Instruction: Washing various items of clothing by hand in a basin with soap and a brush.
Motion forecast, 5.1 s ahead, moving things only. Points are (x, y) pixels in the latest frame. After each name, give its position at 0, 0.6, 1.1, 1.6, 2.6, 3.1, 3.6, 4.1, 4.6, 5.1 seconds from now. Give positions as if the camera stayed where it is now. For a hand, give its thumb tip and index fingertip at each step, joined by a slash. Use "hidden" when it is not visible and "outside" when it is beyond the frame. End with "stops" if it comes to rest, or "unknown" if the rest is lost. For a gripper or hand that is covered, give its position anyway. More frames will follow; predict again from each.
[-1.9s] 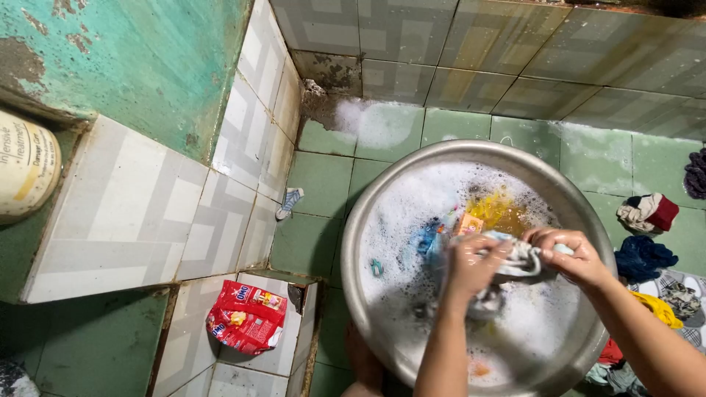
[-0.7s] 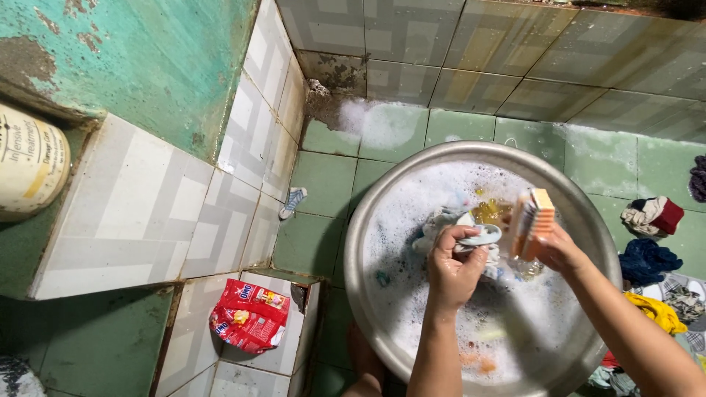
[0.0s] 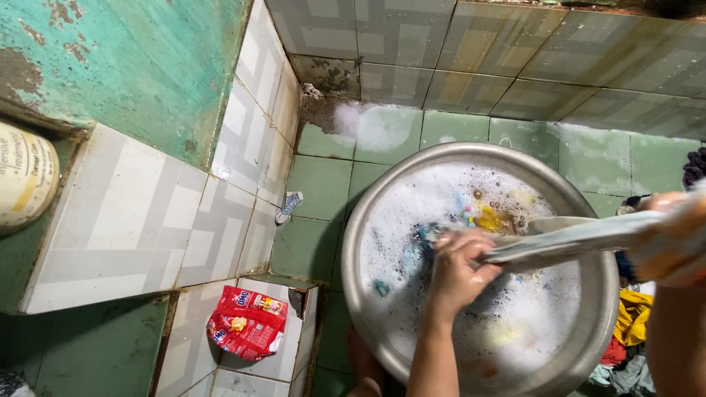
white patterned garment: (563, 240) (532, 227) (488, 242) (481, 231) (618, 275) (594, 287) (572, 263) (514, 236) (510, 230) (503, 233)
orange scrub brush: (675, 240) (632, 160) (546, 214) (554, 222) hidden hidden hidden (462, 250) (457, 262) (449, 260)
left hand: (501, 267)/(496, 258) (466, 245)/(469, 248) (428, 239)/(438, 247) (410, 234)/(423, 243) (526, 279)/(507, 237) (534, 264)/(531, 253) (465, 258)/(471, 257) (438, 254)/(450, 254) (434, 258)/(449, 260) (424, 246)/(435, 252)
right hand: outside/(691, 199) (606, 179)/(628, 172) (529, 217)/(542, 218) (545, 233)/(558, 222) unknown

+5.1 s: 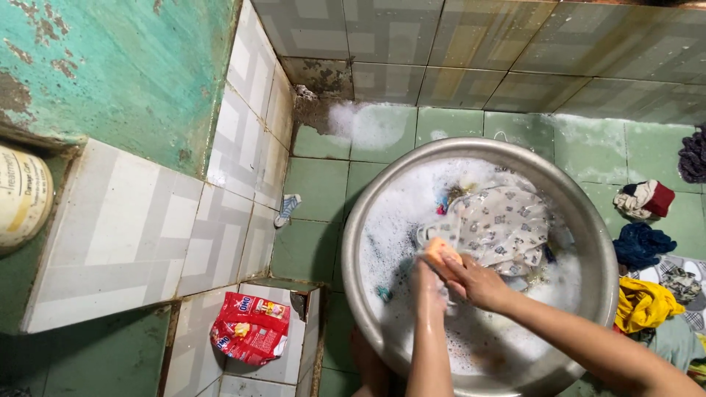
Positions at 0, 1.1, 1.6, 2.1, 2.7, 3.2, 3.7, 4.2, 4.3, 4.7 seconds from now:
white patterned garment: (496, 229) (487, 213) (560, 204) (563, 211) (494, 238) (489, 230) (478, 233) (517, 255) (519, 258) (478, 254)
orange scrub brush: (443, 258) (493, 265) hidden hidden (468, 261) (460, 261) (527, 219) (480, 214) stops
left hand: (418, 246)/(430, 251) (456, 262)/(457, 259) (476, 265)/(449, 234) (454, 238)/(443, 245) (428, 265)/(434, 263) (420, 260)/(422, 264) (500, 266)/(490, 261) (425, 248)/(441, 239) (416, 249)/(439, 232) (446, 241)/(465, 217)
right hand: (459, 265)/(455, 245) (519, 280)/(479, 251) unknown

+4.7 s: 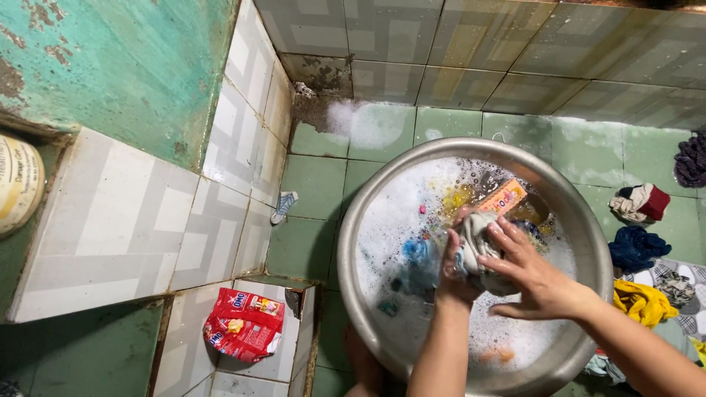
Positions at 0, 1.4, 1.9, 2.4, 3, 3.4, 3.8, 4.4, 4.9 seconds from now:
white patterned garment: (481, 248) (497, 253) (500, 255) (507, 240) (525, 273) (478, 264) (494, 271) (503, 243) (450, 251)
left hand: (449, 234)/(468, 212) (451, 240)/(450, 242) (449, 240)/(447, 241) (442, 236)/(445, 238) (435, 242)/(472, 232) (463, 242)/(483, 240) (474, 247)/(483, 255) (428, 237)/(416, 250) (442, 283)/(439, 258)
right hand: (497, 297)/(480, 249) (495, 288)/(486, 274) (514, 266)/(508, 262) (554, 230)/(553, 236) (615, 257)/(588, 278) (472, 299)/(476, 252) (499, 280)/(495, 246) (579, 217)/(597, 220) (484, 290)/(463, 278)

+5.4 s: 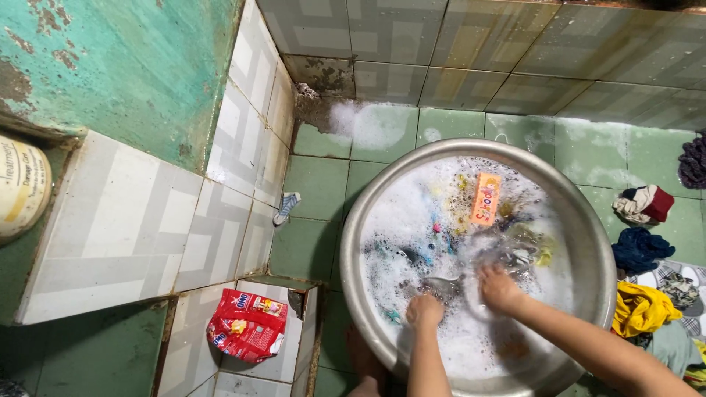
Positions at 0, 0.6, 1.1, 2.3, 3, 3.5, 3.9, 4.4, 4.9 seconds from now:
white patterned garment: (474, 276) (466, 251) (507, 278) (520, 239) (455, 251) (591, 275) (518, 234) (464, 256) (466, 280)
left hand: (438, 303)/(430, 308) (426, 260)/(423, 264) (429, 243)/(429, 233) (480, 250)/(477, 246) (508, 265)/(502, 253) (504, 281)/(506, 251) (439, 254)/(446, 237) (432, 294)/(432, 289) (444, 287)/(445, 287)
right hand: (491, 289)/(485, 274) (488, 249)/(482, 243) (566, 236)/(549, 242) (582, 213)/(572, 213) (514, 272)/(501, 233) (705, 244)/(691, 249) (570, 227)/(561, 221) (468, 282)/(463, 257) (490, 281)/(474, 263)

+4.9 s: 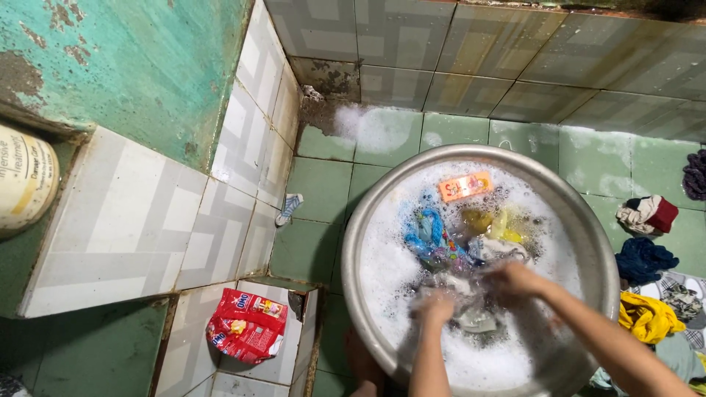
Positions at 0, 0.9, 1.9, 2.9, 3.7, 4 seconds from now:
white patterned garment: (472, 289) (560, 263) (488, 271) (486, 255) (598, 235) (625, 278)
left hand: (449, 295)/(450, 295) (452, 246)/(463, 246) (474, 252)/(493, 255) (471, 247)/(458, 235) (467, 230)/(464, 231) (496, 252)/(528, 249)
right hand: (496, 290)/(480, 271) (577, 247)/(548, 223) (487, 277)/(497, 273) (494, 287)/(491, 279) unknown

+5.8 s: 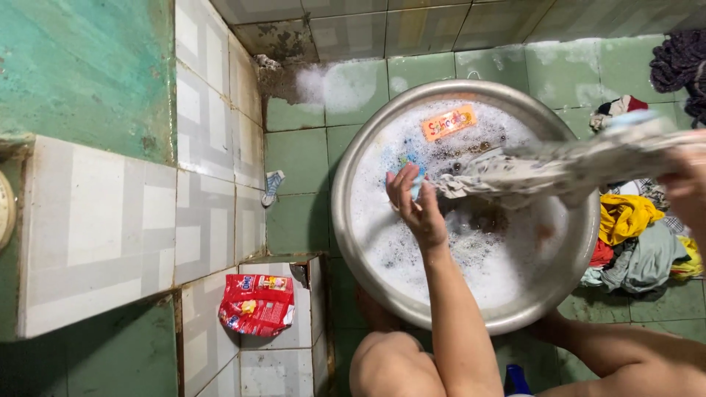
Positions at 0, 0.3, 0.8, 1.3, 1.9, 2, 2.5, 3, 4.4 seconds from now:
white patterned garment: hidden (493, 186) (516, 176) (518, 175) (540, 156) (544, 143) (491, 197) (484, 197) (502, 189)
left hand: (421, 188)/(415, 174) (434, 182)/(437, 175) (500, 206)/(467, 176) (477, 180)/(468, 170) (469, 209)/(453, 176) (472, 196)/(463, 176) (476, 191)/(472, 189) (460, 193)/(468, 190) (445, 195)/(440, 191)

